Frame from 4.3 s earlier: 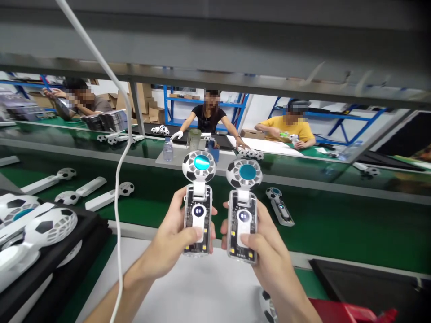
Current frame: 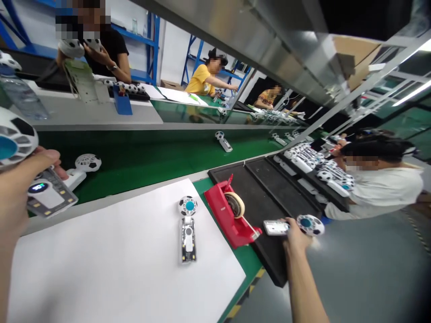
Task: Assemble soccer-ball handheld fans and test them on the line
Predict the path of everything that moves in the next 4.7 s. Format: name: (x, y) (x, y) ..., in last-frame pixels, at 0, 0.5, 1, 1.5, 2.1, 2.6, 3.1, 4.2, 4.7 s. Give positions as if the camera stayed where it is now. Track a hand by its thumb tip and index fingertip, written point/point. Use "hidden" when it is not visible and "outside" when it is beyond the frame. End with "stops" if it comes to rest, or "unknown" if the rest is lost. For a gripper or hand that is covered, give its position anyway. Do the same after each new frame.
soccer-ball handheld fan: hidden hidden hidden hidden hidden hidden (72, 149) (99, 145) (99, 145)
soccer-ball handheld fan: (294, 227) (256, 195) (201, 147) (144, 142) (148, 118) stops
soccer-ball handheld fan: outside outside outside outside outside outside (70, 170) (87, 157) (59, 139)
soccer-ball handheld fan: (81, 170) (81, 170) (81, 170) (81, 170) (81, 170) (81, 170) (81, 170) hidden (140, 132)

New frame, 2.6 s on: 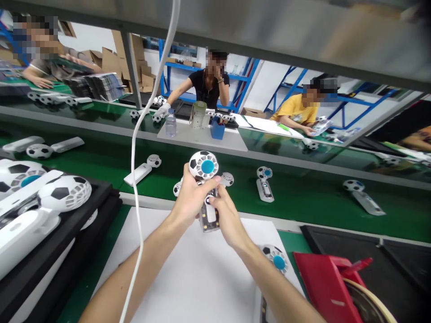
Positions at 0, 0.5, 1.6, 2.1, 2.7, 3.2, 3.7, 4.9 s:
soccer-ball handheld fan: (207, 191) (219, 175) (299, 185) stops
soccer-ball handheld fan: (178, 188) (192, 179) (201, 172) (218, 164) (238, 161) (251, 163) (289, 167) (265, 175)
soccer-ball handheld fan: (227, 180) (227, 180) hidden (289, 175) hidden hidden hidden (334, 172)
left hand: (222, 176)/(206, 168) (203, 182)/(199, 174) (199, 179)/(197, 182) (205, 170)/(211, 171) (232, 188)/(221, 167) (234, 192)/(224, 165) (246, 196)/(233, 170) (221, 170)/(221, 178)
right hand: (209, 196)/(204, 186) (217, 171)/(217, 172) unknown

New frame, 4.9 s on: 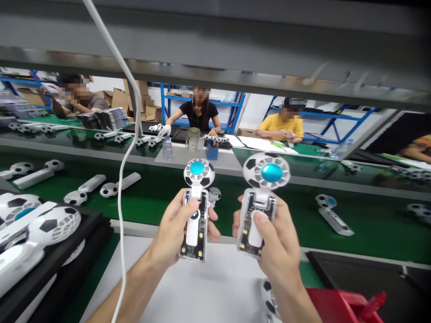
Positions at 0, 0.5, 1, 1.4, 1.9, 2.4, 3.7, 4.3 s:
soccer-ball handheld fan: (270, 301) (270, 301) (270, 301) (270, 301) (270, 301) (284, 298) (206, 194) (207, 194)
soccer-ball handheld fan: (197, 210) (117, 205) (172, 193) (179, 197) (260, 210) stops
soccer-ball handheld fan: (260, 204) (246, 205) (239, 206) (338, 222) stops
soccer-ball handheld fan: (214, 196) (214, 196) (214, 196) (230, 204) (245, 206) (303, 166) (247, 202) (246, 200)
left hand: (199, 197)/(200, 204) (157, 195)/(151, 197) (187, 196)/(181, 193) (184, 207)/(178, 200) outside/(266, 301) (252, 307)/(249, 290) (209, 220)/(200, 183) (216, 225)/(202, 182)

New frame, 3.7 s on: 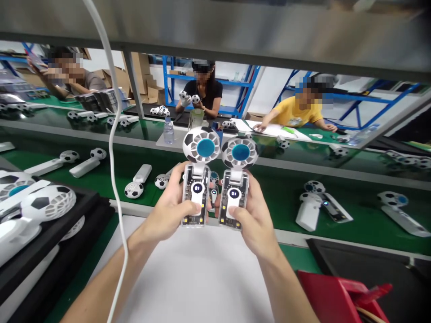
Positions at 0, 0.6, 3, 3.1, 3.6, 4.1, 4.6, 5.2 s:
soccer-ball handheld fan: (198, 176) (198, 175) hidden hidden (175, 195) (189, 186) (195, 188) (193, 187)
soccer-ball handheld fan: (236, 182) (240, 181) (247, 192) (236, 193) (308, 192) stops
soccer-ball handheld fan: (165, 179) (165, 179) (165, 179) (165, 179) (165, 179) (165, 179) (165, 179) (241, 185)
right hand: (229, 204)/(238, 169) (232, 205)/(243, 166) (237, 182)/(240, 184) (230, 187)/(236, 184) (178, 227)/(174, 202) (192, 210)/(190, 188) (230, 192)/(222, 185) (232, 200)/(234, 188)

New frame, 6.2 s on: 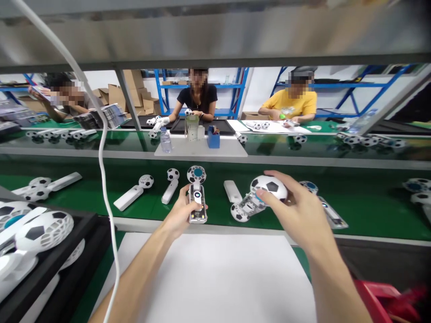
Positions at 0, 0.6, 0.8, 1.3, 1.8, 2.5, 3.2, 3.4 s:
soccer-ball handheld fan: (197, 195) (202, 192) (203, 188) stops
soccer-ball handheld fan: (261, 195) (241, 205) (232, 208) (191, 180) (178, 182) (183, 186) (188, 191) (190, 192)
soccer-ball handheld fan: (235, 200) (249, 199) (251, 198) (257, 198) (268, 220) (259, 193) (247, 190) (242, 194)
left hand: (205, 204)/(194, 185) (202, 205)/(201, 192) (208, 208)/(209, 198) (203, 192)/(195, 189) (184, 187)/(184, 184) (186, 191)/(193, 181) (197, 208)/(199, 187) (205, 221)/(195, 176)
right hand: (259, 188)/(263, 175) (236, 200)/(236, 185) (228, 199)/(230, 186) (250, 203)/(256, 189) (258, 195)/(269, 190) (258, 196)/(252, 190) (259, 202)/(243, 181) (244, 213)/(238, 175)

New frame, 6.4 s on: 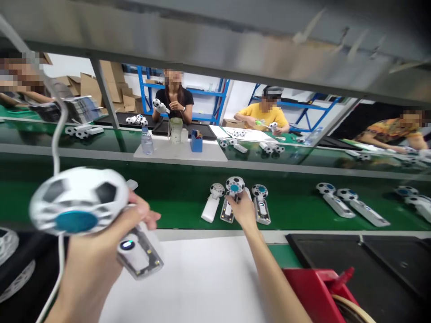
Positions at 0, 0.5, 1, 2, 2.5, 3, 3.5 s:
soccer-ball handheld fan: (104, 222) (149, 226) (179, 253) (225, 268) outside (251, 306) (242, 322)
soccer-ball handheld fan: (232, 198) (234, 214) (234, 214) (234, 214) hidden hidden hidden
left hand: (151, 201)/(135, 201) (173, 204)/(166, 206) (182, 246)/(166, 183) (213, 310)/(209, 255) outside/(276, 314) outside/(249, 296) outside/(246, 315)
right hand: (227, 195)/(236, 188) (150, 265)/(147, 220) (199, 310)/(187, 254) (290, 262)/(264, 230) unknown

